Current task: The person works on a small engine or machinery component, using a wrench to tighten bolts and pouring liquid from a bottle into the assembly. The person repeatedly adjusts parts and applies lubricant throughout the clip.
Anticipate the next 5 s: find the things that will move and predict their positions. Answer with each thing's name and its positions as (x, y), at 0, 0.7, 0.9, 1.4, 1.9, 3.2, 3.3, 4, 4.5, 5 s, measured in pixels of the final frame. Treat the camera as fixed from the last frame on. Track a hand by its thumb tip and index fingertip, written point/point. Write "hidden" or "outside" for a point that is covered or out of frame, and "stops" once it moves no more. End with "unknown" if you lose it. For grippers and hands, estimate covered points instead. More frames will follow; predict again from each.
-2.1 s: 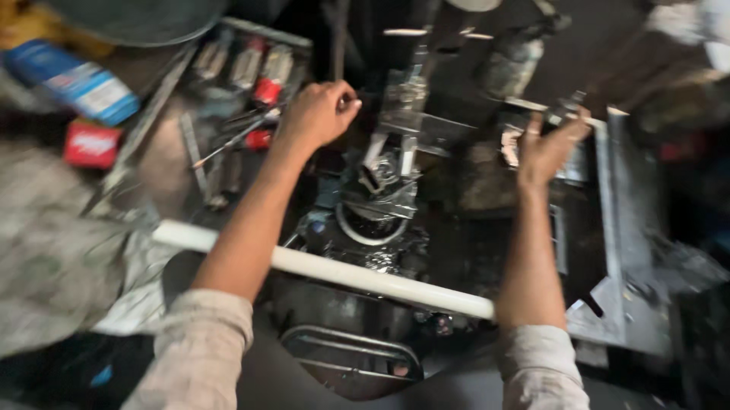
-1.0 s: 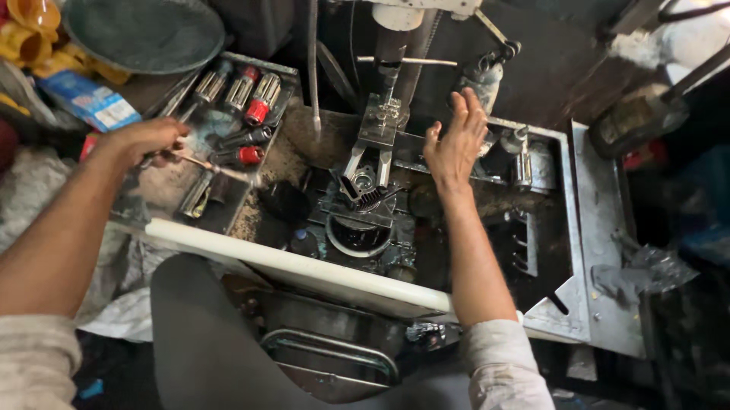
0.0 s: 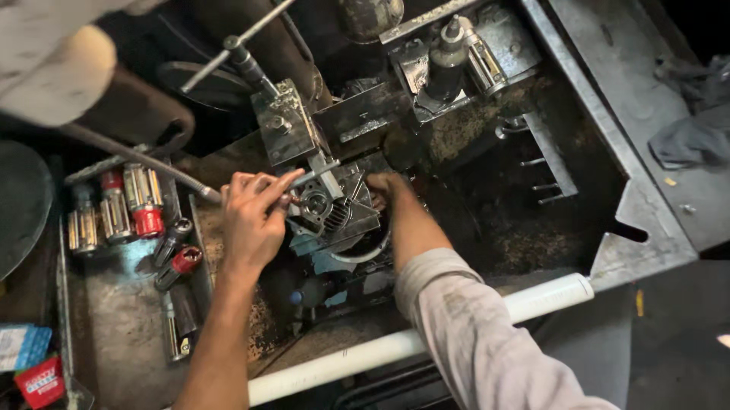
thin blue-grey metal rod tool: (308, 177) (288, 163) (201, 211) (39, 251) (33, 249) (321, 178) (317, 174) (96, 243) (21, 248) (44, 242)
small thin-handled brush: (252, 219) (287, 202) (266, 220) (182, 253) (168, 264) hidden hidden (222, 240) hidden hidden
small metal piston: (315, 204) (379, 184) (398, 178) (296, 201) (291, 212) (319, 206) (321, 205) (342, 194) (296, 203) (298, 205)
left hand: (288, 198)/(301, 171) (258, 188)/(260, 163) (243, 182)/(244, 154) (191, 166)/(179, 144) (187, 166)/(171, 145) (305, 202)/(314, 180) (301, 198)/(309, 174) (219, 169)/(212, 144) (187, 169)/(174, 139) (199, 167)/(184, 140)
right hand: (348, 182)/(352, 194) (358, 161)/(363, 167) (371, 160)/(383, 143) (318, 193)/(324, 168) (313, 209)/(326, 195) (344, 180)/(345, 193) (343, 180)/(346, 193) (354, 196)/(347, 165) (324, 199)/(313, 166) (329, 203)/(318, 169)

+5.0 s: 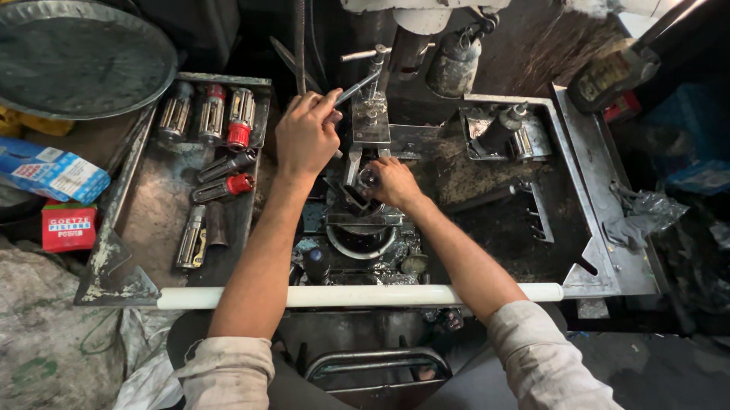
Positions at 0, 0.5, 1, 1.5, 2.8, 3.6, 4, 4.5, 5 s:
thin blue-grey metal rod tool: (355, 88) (358, 93) (364, 99) (394, 130) (370, 134) (356, 102) (347, 94) stops
small thin-handled brush: hidden hidden hidden (369, 168) (363, 164) (356, 152) (347, 142) stops
small metal piston: (367, 178) (367, 180) (369, 182) hidden (403, 199) (377, 170) (363, 172) stops
left hand: (334, 113)/(341, 91) (339, 115)/(345, 96) (345, 118)/(350, 98) (368, 143)/(381, 126) (350, 147)/(364, 131) (340, 118)/(344, 107) (323, 113)/(334, 104) (320, 114)/(333, 98) (320, 118)/(333, 95)
right hand: (367, 196)/(369, 167) (370, 199)/(364, 172) (372, 199)/(359, 180) (400, 171)/(398, 171) (393, 188)/(391, 193) (371, 184)/(376, 161) (355, 185)/(369, 158) (357, 189)/(366, 178) (356, 190)/(366, 177)

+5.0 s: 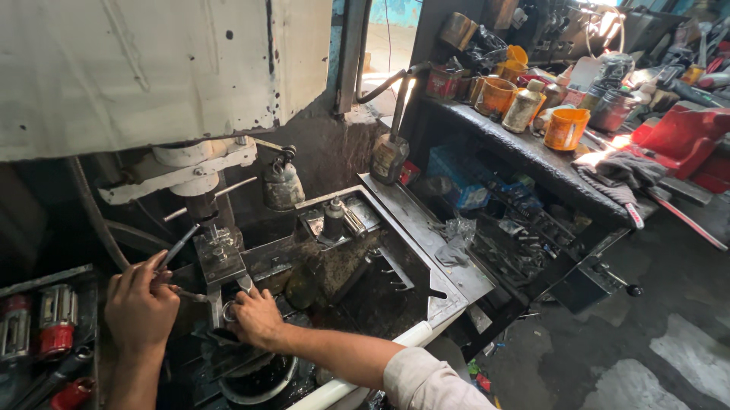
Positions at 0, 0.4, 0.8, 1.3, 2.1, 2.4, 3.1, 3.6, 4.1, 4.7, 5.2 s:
thin blue-grey metal rod tool: (178, 247) (181, 247) (183, 250) (184, 253) (196, 255) (201, 260) (226, 287) (247, 296) (253, 290) (196, 252) (137, 249)
small thin-handled brush: (190, 295) (190, 296) (192, 300) (190, 300) (203, 299) (209, 298) (220, 312) hidden hidden (203, 296) (149, 297)
small metal piston: (230, 311) (232, 311) (232, 320) (233, 319) hidden hidden (217, 340) hidden hidden (259, 290) (232, 314)
left hand: (154, 283)/(161, 257) (155, 282)/(161, 258) (164, 276)/(166, 264) (158, 282)/(166, 271) (180, 276)/(183, 261) (187, 282)/(190, 262) (202, 306)/(215, 283) (218, 316)/(235, 294) (224, 309)/(238, 290) (171, 277)/(178, 258) (114, 279)/(119, 258)
right hand: (230, 331)/(236, 313) (235, 334)/(238, 313) (221, 341)/(239, 325) (224, 364)/(237, 331) (228, 356)/(236, 338) (230, 353)/(229, 343) (252, 322)/(249, 333) (248, 326)/(247, 336) (248, 325)/(249, 334) (248, 314)/(250, 294) (231, 332)/(240, 317)

